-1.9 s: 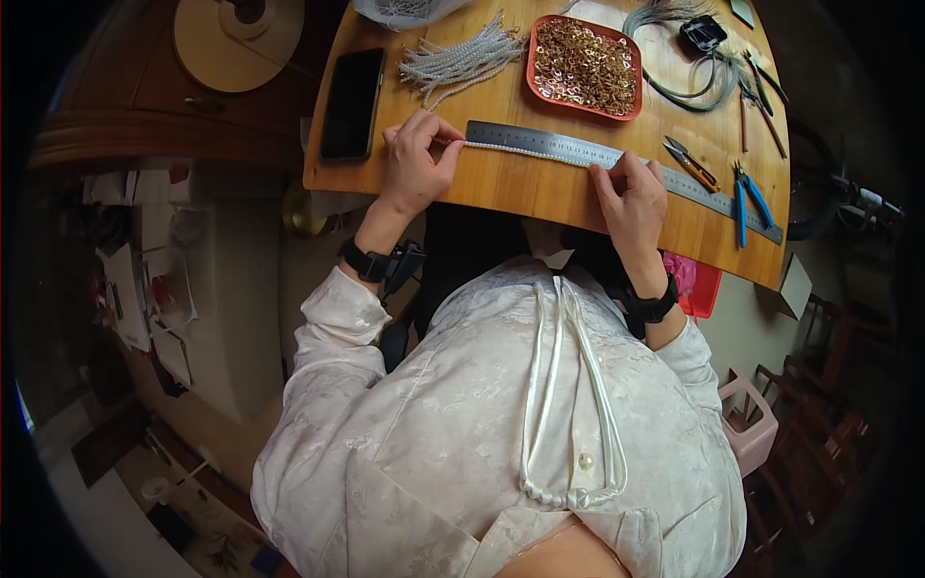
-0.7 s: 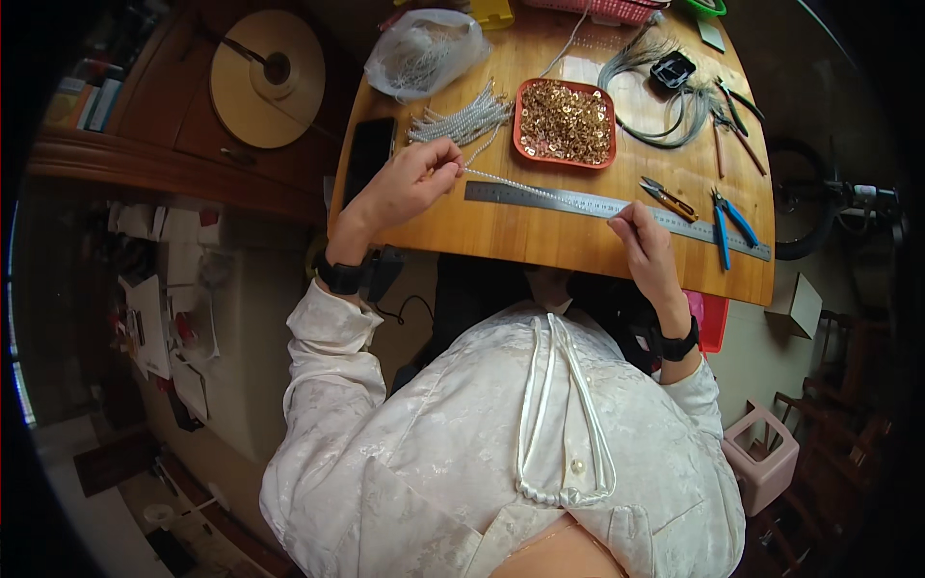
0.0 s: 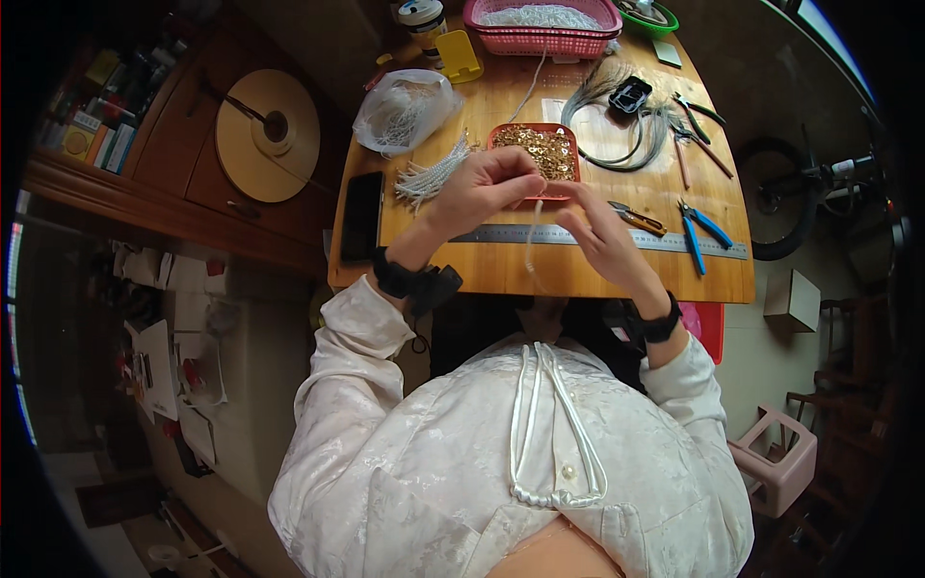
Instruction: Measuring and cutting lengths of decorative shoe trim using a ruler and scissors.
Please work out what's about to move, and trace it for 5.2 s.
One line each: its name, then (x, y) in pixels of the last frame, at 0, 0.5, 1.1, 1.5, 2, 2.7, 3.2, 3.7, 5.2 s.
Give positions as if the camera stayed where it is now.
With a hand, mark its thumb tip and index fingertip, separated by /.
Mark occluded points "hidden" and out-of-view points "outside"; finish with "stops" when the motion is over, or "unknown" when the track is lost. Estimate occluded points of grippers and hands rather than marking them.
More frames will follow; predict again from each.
short white bead trim strand: (530, 241) (576, 216) (631, 186) (661, 171) stops
long white bead trim strand: (526, 95) (526, 95) (526, 95) (526, 95) (526, 95) (526, 95) (526, 95) (526, 95) (484, 197)
blue-handled cutting pliers: (697, 230) (697, 230) (697, 230) (692, 225) (707, 230) (593, 259) (593, 252) (597, 250) (711, 240)
left hand: (534, 181)/(533, 185) (442, 141)/(439, 150) (509, 220)/(508, 218) (510, 231)/(510, 229) (510, 235)/(510, 233) (515, 237)/(514, 236) (516, 237)/(515, 235) (507, 228)/(506, 228) (550, 240)/(552, 237)
right hand: (559, 207)/(559, 205) (596, 225)/(593, 245) (671, 178)/(668, 166) (693, 244)/(708, 216) (705, 246)/(718, 225) (606, 233)/(581, 268) (601, 232)/(586, 261) (610, 241)/(596, 258) (569, 243)/(562, 229)

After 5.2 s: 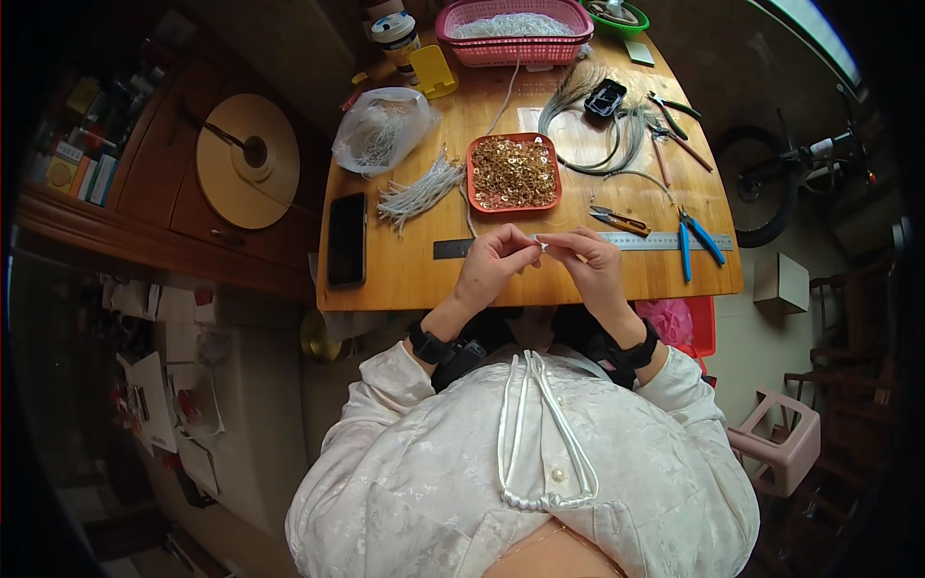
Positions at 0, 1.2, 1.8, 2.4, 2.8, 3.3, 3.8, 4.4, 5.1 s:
left hand: (535, 251)/(536, 247) (535, 254)/(534, 254) (536, 259)/(535, 256) (532, 253)/(528, 251) (532, 244)/(528, 241) (533, 241)/(530, 229) (580, 220)/(580, 189) (576, 223)/(583, 218) (555, 200)/(556, 194)
right hand: (554, 252)/(546, 239) (557, 245)/(558, 239) (550, 256)/(551, 252) (553, 260)/(556, 253) (575, 234)/(579, 225) (583, 210)/(588, 207) (599, 172)/(593, 174) (610, 183)/(596, 177) (572, 199)/(562, 191)

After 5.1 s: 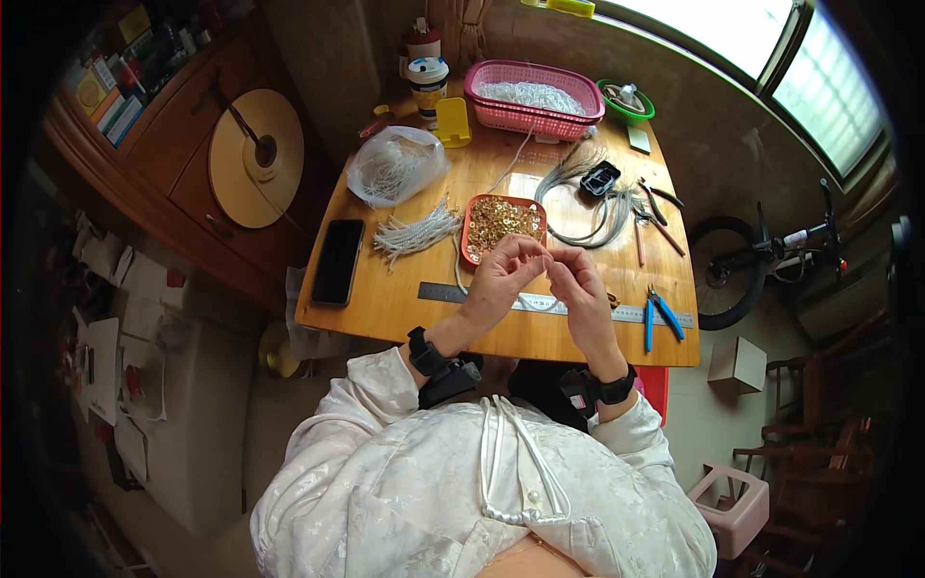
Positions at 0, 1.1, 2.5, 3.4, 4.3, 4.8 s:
short white bead trim strand: hidden hidden (583, 350) (581, 346) (570, 342) (563, 346)
long white bead trim strand: (457, 266) (458, 288) (462, 264) stops
left hand: (542, 263)/(543, 257) (381, 177)/(376, 171) (522, 280)/(523, 276) (494, 252)/(487, 246) (533, 293)/(532, 285) (534, 301)/(539, 288)
right hand: (557, 263)/(550, 256) (580, 275)/(576, 273) (617, 307)/(617, 304) (595, 302)/(593, 301) (561, 302)/(560, 299) (555, 310)/(553, 305)

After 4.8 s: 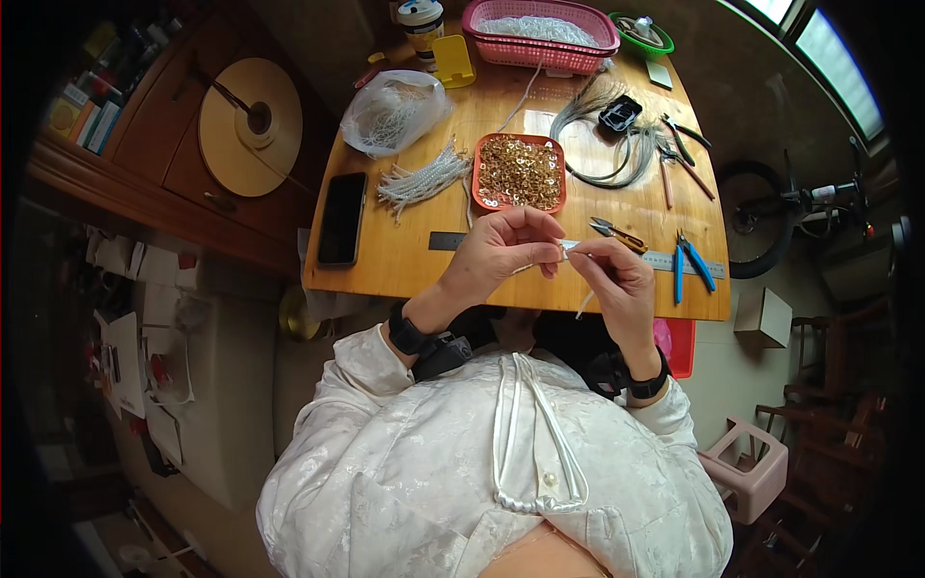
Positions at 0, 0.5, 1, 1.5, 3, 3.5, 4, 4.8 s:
short white bead trim strand: (587, 299) (571, 301) (563, 306) (555, 294) (575, 302) (576, 233) (606, 238) (605, 294)
left hand: (553, 251)/(558, 235) (559, 271)/(569, 265) (553, 273)/(563, 271) (555, 271)/(557, 267) (561, 301)/(557, 296) (552, 240)/(549, 234) (565, 247)/(565, 245) (572, 274)/(572, 264)
right hand: (578, 260)/(575, 254) (570, 271)/(566, 255) (567, 273)/(565, 271) (613, 252)/(613, 251) (583, 284)/(582, 280) (571, 248)/(568, 251) (578, 250)/(571, 239) (585, 270)/(586, 264)

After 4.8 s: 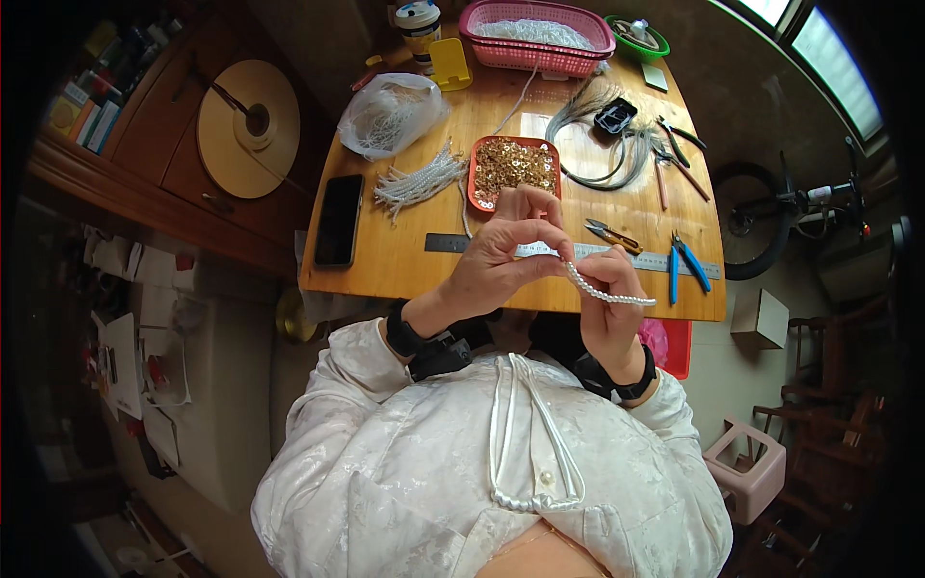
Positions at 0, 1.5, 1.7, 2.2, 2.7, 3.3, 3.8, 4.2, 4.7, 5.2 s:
short white bead trim strand: (600, 295) (565, 252) (571, 241) (573, 224) (577, 214) (579, 228) (575, 223) (564, 210) (558, 215) (566, 195)
left hand: (566, 275)/(566, 265) (547, 258)/(551, 257) (546, 240)/(552, 243) (540, 225)/(551, 230) (536, 217)/(552, 222) (548, 232)/(559, 236) (546, 238)/(553, 241) (533, 216)/(545, 220) (529, 217)/(538, 223) (535, 212)/(535, 214)
right hand: (580, 271)/(580, 264) (567, 269)/(563, 264) (564, 260)/(564, 257) (591, 232)/(590, 231) (569, 239)/(567, 234) (573, 242)/(574, 235) (577, 242)/(571, 241) (568, 263)/(569, 268) (562, 280)/(559, 285) (558, 279)/(557, 283)

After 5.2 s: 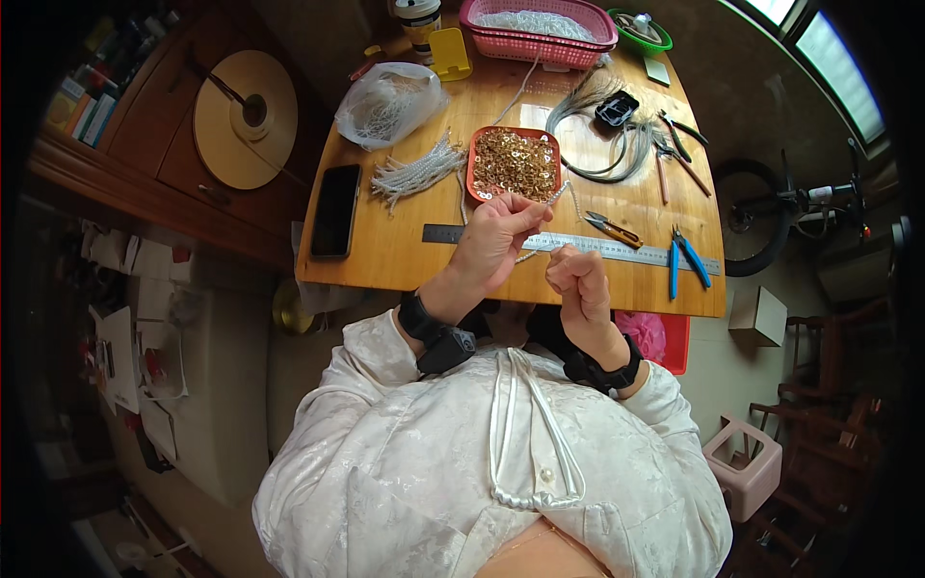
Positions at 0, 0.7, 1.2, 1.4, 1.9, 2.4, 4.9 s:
short white bead trim strand: (568, 188) (556, 283) (565, 283) (570, 283) (550, 288) hidden (561, 241)
left hand: (536, 204)/(536, 206) (549, 237)/(549, 228) (561, 272)/(556, 290) (570, 277)/(566, 291) (568, 261)/(573, 265) (560, 225)/(571, 223) (553, 243)/(559, 231)
right hand: (559, 272)/(557, 276) (569, 245)/(564, 236) (577, 262)/(583, 259) (576, 267)/(589, 262) (580, 236)/(572, 237) (570, 237)/(563, 227) (569, 243)/(569, 252)

